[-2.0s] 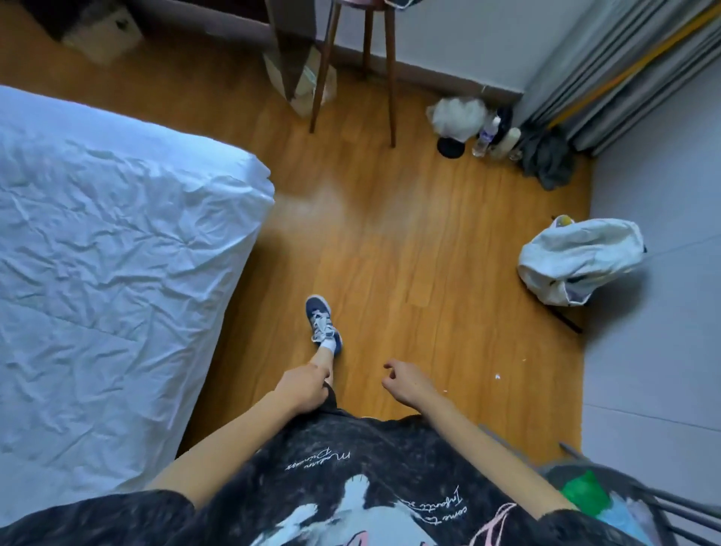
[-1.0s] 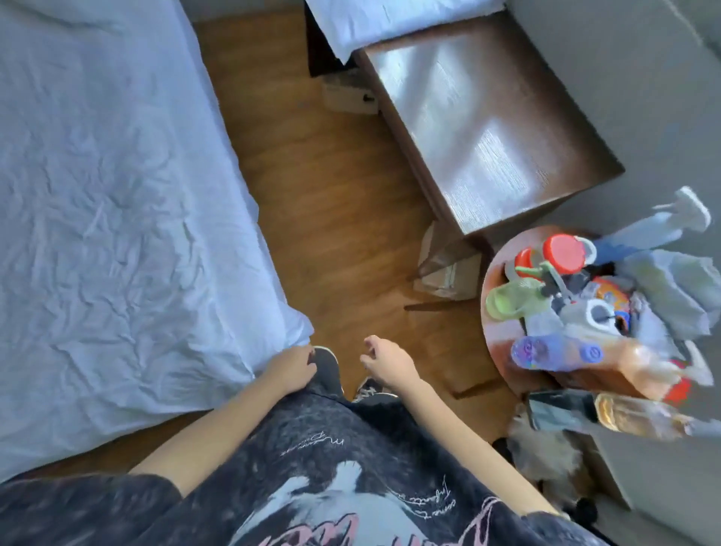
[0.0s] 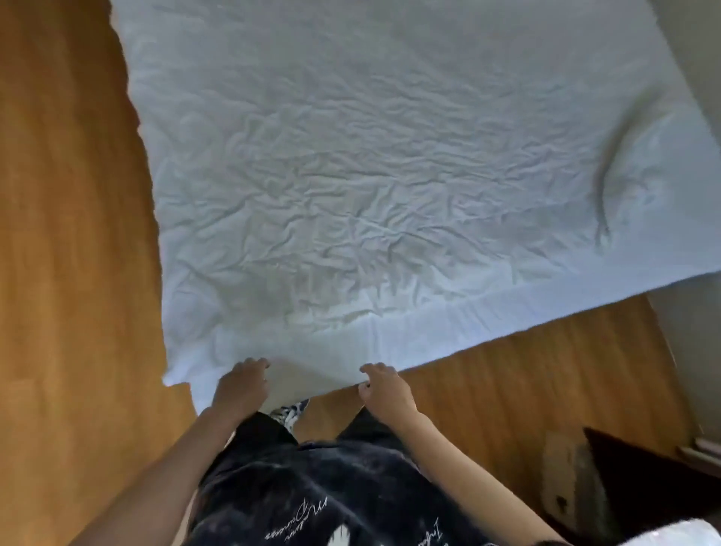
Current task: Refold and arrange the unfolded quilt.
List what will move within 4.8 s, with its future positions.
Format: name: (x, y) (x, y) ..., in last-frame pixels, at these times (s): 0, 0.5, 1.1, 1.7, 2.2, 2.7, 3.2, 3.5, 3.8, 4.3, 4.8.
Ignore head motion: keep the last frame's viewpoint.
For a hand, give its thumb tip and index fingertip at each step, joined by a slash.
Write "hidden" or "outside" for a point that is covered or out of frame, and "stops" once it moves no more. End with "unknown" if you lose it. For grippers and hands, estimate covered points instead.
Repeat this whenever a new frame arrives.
white quilt: (394, 146) (394, 146) (317, 221) (318, 207) (321, 245) (407, 152) stops
left hand: (265, 378)/(268, 362) (267, 359)/(259, 333) (247, 319)/(232, 313) (214, 372)/(200, 380) (201, 495)/(192, 461) (274, 475)/(259, 443) (379, 424)/(370, 401) (503, 399)/(489, 394) (590, 351)/(573, 343) (638, 251)/(620, 246) (674, 212)/(653, 207)
right hand: (363, 383)/(362, 367) (350, 321)/(341, 290) (345, 294)/(351, 276) (342, 352)/(353, 337) (340, 422)/(344, 393) (358, 405)/(367, 374) (489, 420)/(494, 407) (604, 404)/(599, 400) (667, 379)/(661, 379) outside outside/(715, 198)

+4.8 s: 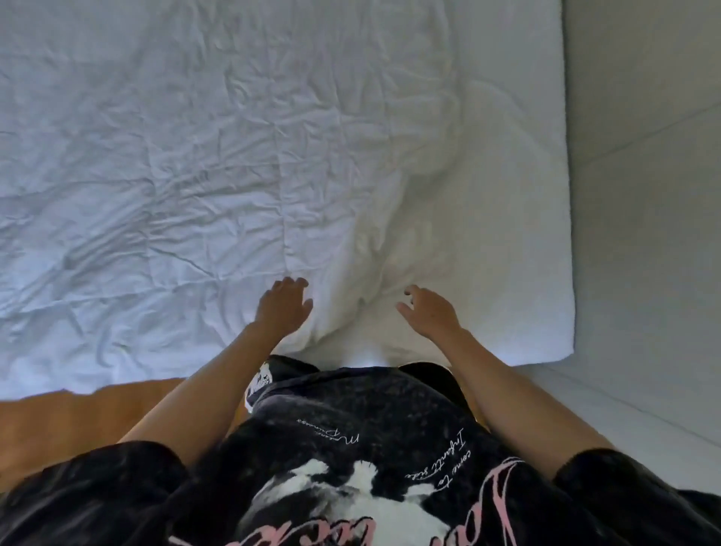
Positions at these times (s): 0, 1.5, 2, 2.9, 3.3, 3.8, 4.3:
white quilt: (191, 180) (356, 242) (229, 137) (229, 137) (229, 137) (368, 20) outside
left hand: (311, 299)/(304, 283) (479, 359)/(456, 365) (482, 368)/(465, 351) (445, 166)/(428, 154) (460, 58)/(446, 42) (451, 30)/(442, 43) outside/(509, 6)
right hand: (398, 301)/(407, 291) (567, 353)/(568, 332) (545, 335)/(547, 318) (512, 160)/(515, 147) outside outside outside

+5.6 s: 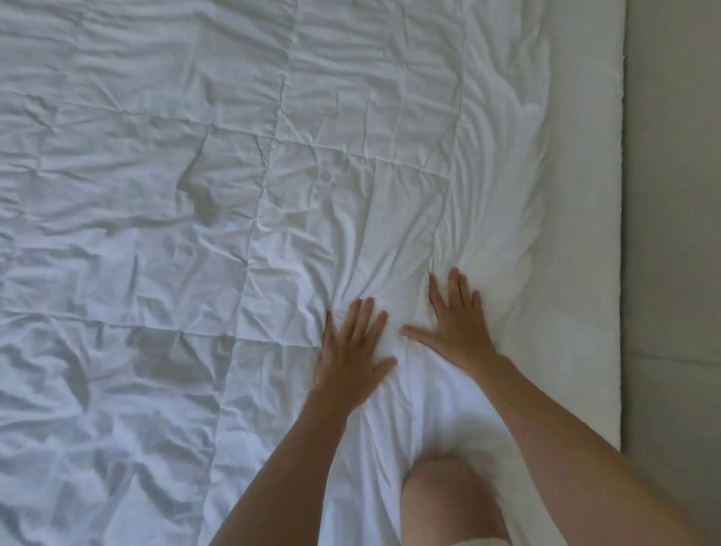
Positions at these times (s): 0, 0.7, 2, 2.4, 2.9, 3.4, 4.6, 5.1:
white quilt: (248, 236) (284, 350) outside outside outside outside outside outside
left hand: (389, 362)/(375, 319) (405, 408)/(377, 362) outside outside unknown
right hand: (401, 327)/(432, 273) (414, 374)/(441, 341) outside outside outside unknown

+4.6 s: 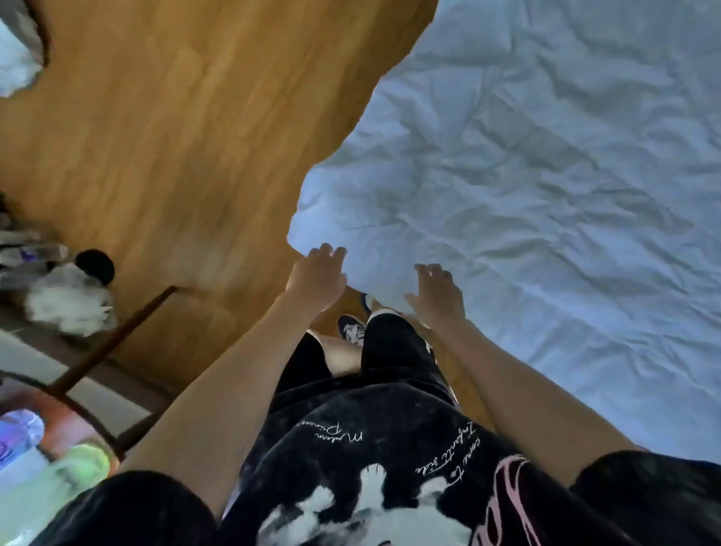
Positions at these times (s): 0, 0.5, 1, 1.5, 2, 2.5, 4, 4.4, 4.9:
white quilt: (552, 191) (495, 188) (547, 179) (699, 151) stops
left hand: (343, 269)/(341, 247) (317, 243)/(333, 245) (304, 263)/(320, 258) (204, 159)/(221, 148) outside outside outside outside outside
right hand: (409, 294)/(418, 267) (403, 288)/(398, 269) (380, 297)/(377, 279) (334, 244)/(350, 240) (294, 47)/(304, 56) outside outside outside outside

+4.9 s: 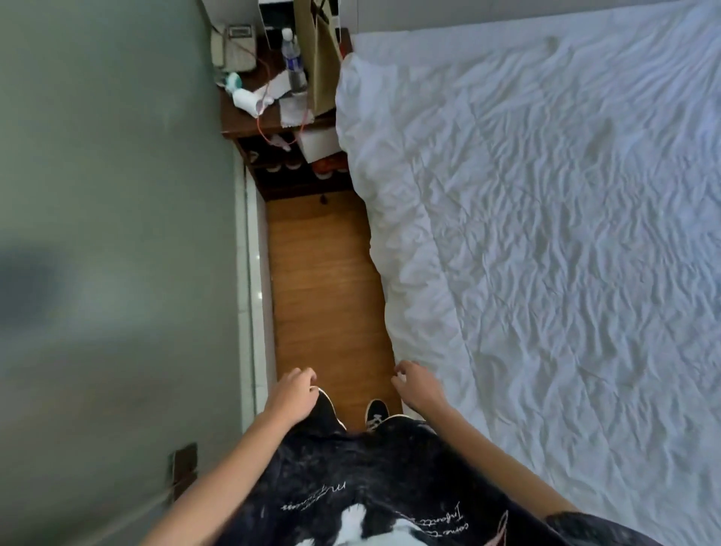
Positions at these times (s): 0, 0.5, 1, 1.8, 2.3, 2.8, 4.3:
white quilt: (563, 248) (563, 248) (563, 248) (467, 151) (476, 126) (479, 133) (514, 134)
left hand: (315, 383)/(314, 376) (295, 187)/(298, 190) (362, 103)/(362, 109) (403, 104)/(400, 79) (410, 66)/(405, 60) (393, 82)/(385, 85) (477, 62)/(476, 51)
right hand: (395, 374)/(396, 369) (367, 209)/(369, 214) (409, 146)/(412, 154) (403, 126)/(430, 126) (412, 109)/(420, 106) (405, 90)/(419, 88) (484, 105)/(500, 108)

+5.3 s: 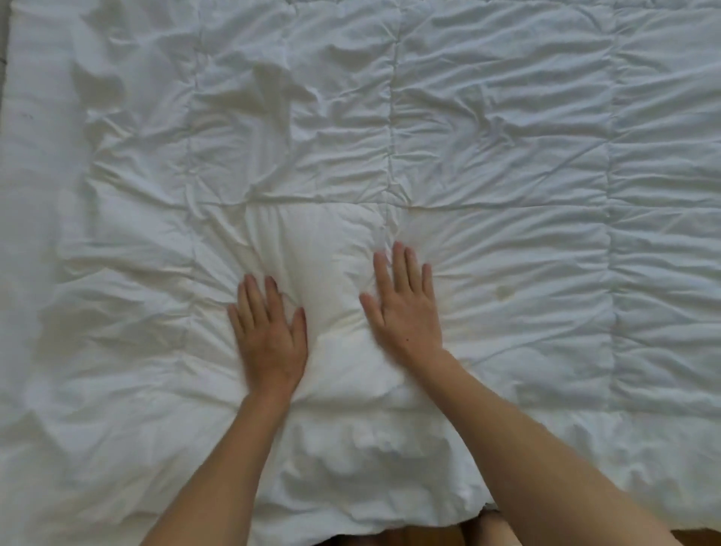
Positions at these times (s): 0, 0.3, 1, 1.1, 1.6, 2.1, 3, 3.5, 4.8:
white quilt: (417, 203) (615, 149) stops
left hand: (296, 309)/(269, 286) (327, 398)/(304, 358) outside outside outside outside outside outside outside
right hand: (365, 295)/(380, 257) (405, 421)/(408, 371) outside outside outside outside outside outside outside

